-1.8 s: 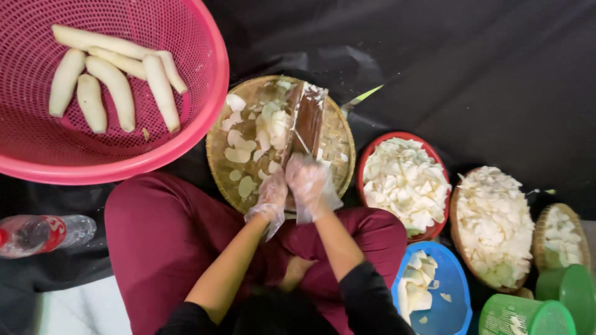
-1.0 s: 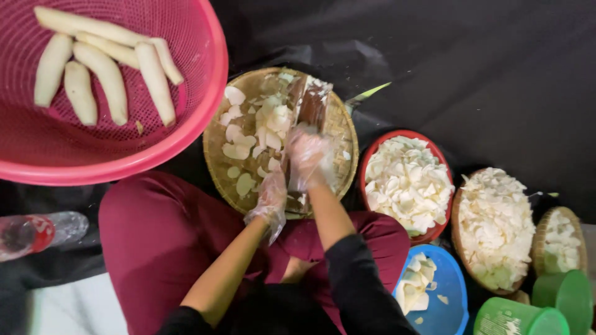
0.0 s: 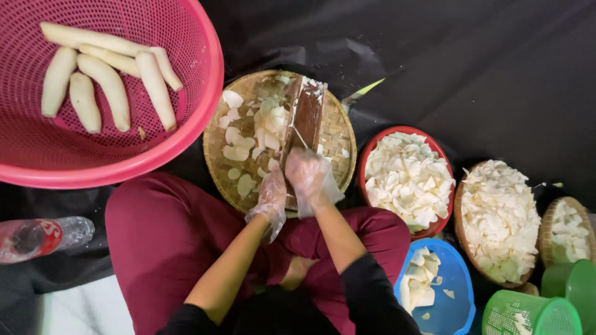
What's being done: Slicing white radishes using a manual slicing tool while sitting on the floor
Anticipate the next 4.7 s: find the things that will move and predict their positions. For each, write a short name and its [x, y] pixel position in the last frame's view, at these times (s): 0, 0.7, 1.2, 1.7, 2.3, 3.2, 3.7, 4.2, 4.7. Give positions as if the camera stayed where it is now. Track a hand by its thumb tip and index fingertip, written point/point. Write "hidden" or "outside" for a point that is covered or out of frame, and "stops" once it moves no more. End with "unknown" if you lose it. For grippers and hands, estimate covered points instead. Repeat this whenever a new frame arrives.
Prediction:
small white radish chunk: hidden hidden hidden hidden hidden hidden [296, 166] [305, 153] [307, 150]
left hand: [280, 165]/[279, 173] [272, 174]/[278, 178] [280, 166]/[280, 174] [280, 165]/[278, 177] [279, 163]/[280, 178] [279, 164]/[278, 177] [275, 163]/[274, 176] [276, 173]/[270, 168] [275, 166]/[272, 175]
right hand: [292, 155]/[295, 162] [315, 108]/[309, 110] [289, 159]/[293, 165] [286, 139]/[291, 146] [294, 113]/[297, 119] [298, 112]/[299, 118] [290, 178]/[298, 157] [315, 152]/[313, 137] [307, 151]/[315, 145]

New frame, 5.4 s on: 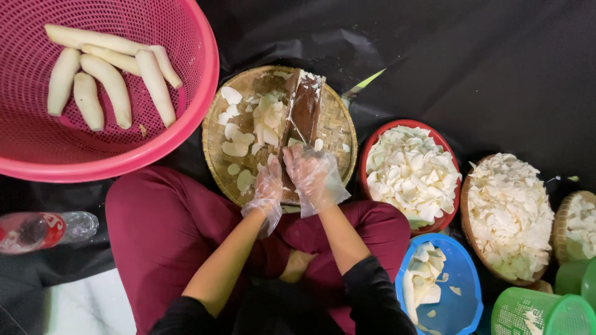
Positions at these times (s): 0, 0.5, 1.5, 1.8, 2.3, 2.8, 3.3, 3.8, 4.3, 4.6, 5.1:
small white radish chunk: [296, 146] [299, 146] [304, 147] [290, 157] [289, 156] [297, 150] hidden hidden hidden hidden hidden
right hand: [282, 153]/[295, 156] [292, 133]/[295, 138] [315, 143]/[310, 145] [314, 147]/[309, 147] [286, 170]/[294, 149] [306, 145]/[308, 140] [288, 135]/[292, 137] [289, 113]/[296, 120] [289, 129]/[293, 138] [284, 157]/[287, 162] [293, 113]/[294, 120]

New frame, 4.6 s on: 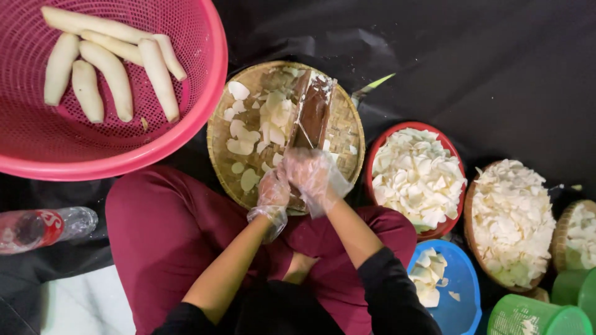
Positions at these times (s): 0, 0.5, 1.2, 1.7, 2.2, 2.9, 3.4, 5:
left hand: [282, 164]/[286, 179] [283, 164]/[279, 171] [285, 166]/[284, 171] [286, 166]/[282, 164] [286, 171]/[283, 174] [284, 156]/[280, 172] [283, 155]/[280, 171] [280, 151]/[272, 161]
right hand: [290, 156]/[292, 162] [300, 110]/[301, 117] [286, 157]/[293, 162] [291, 127]/[297, 130] [305, 89]/[308, 104] [285, 132]/[291, 138] [292, 117]/[297, 127] [288, 141]/[295, 145]

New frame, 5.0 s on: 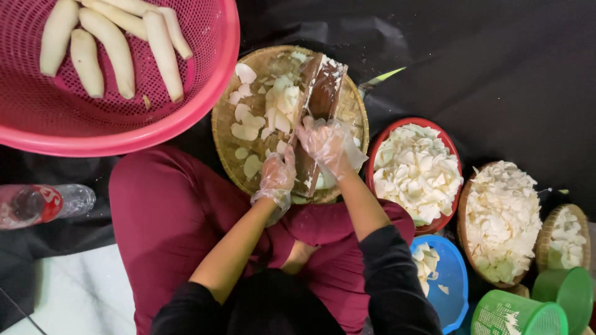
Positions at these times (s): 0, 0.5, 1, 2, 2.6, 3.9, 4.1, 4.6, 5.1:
small white radish chunk: hidden hidden [310, 134] hidden hidden [312, 138] [314, 138] [306, 152] [311, 141]
left hand: [287, 141]/[278, 151] [291, 146]/[289, 162] [292, 147]/[288, 163] [290, 148]/[285, 164] [290, 151]/[287, 169] [293, 160]/[284, 163] [297, 164]/[295, 153] stops
right hand: [299, 132]/[305, 137] [303, 139]/[311, 128] [304, 142]/[314, 146] [306, 102]/[309, 111] [319, 73]/[323, 91] [307, 142]/[312, 126] [316, 140]/[316, 136] [296, 163]/[300, 151] [308, 146]/[319, 135]

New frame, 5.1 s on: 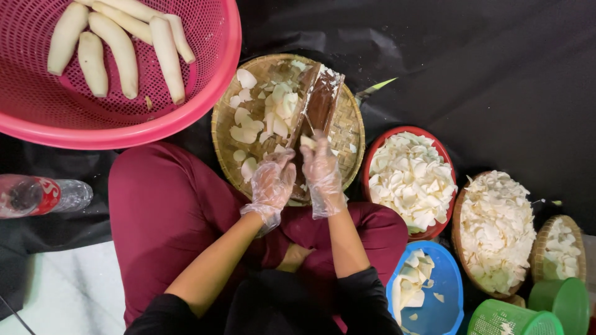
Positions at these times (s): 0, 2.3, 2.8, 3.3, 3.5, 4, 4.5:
wooden mandoline slicer: [313, 130] [310, 134] [312, 135] [304, 132] [298, 118] [287, 117] [290, 114]
small white radish chunk: [308, 142] hidden [331, 140] [431, 203] hidden hidden hidden
left hand: [295, 163]/[295, 152] [272, 169]/[291, 174] [302, 168]/[287, 172] [292, 158]/[280, 162] [276, 138]/[260, 148] [253, 152]/[256, 140] [266, 146]/[268, 140]
right hand: [305, 147]/[316, 136] [307, 123]/[318, 131] [340, 129]/[331, 139] [423, 207]/[427, 202] [452, 269]/[459, 290] [331, 156]/[342, 145] [280, 128]/[292, 113]

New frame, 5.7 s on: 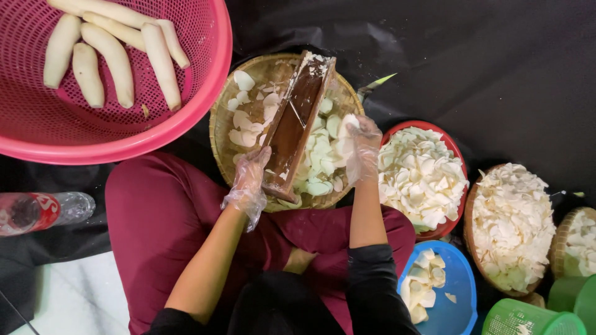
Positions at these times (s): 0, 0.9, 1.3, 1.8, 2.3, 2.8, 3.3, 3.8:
wooden mandoline slicer: [297, 123] [300, 125] [297, 124] [294, 122] [293, 124] [291, 124] [287, 120] [286, 117]
left hand: [260, 160]/[273, 149] [269, 160]/[276, 150] [268, 158]/[273, 149] [259, 159]/[270, 149] [257, 159]/[264, 150] [255, 161]/[265, 151] [249, 155]/[256, 146] [251, 147]/[255, 141]
right hand: [346, 122]/[355, 114] [342, 131]/[343, 130] [338, 127]/[342, 128] [327, 132]/[328, 130] [338, 124]/[329, 132] [305, 130]/[312, 133] [299, 154]/[306, 137] [314, 152]/[330, 147]

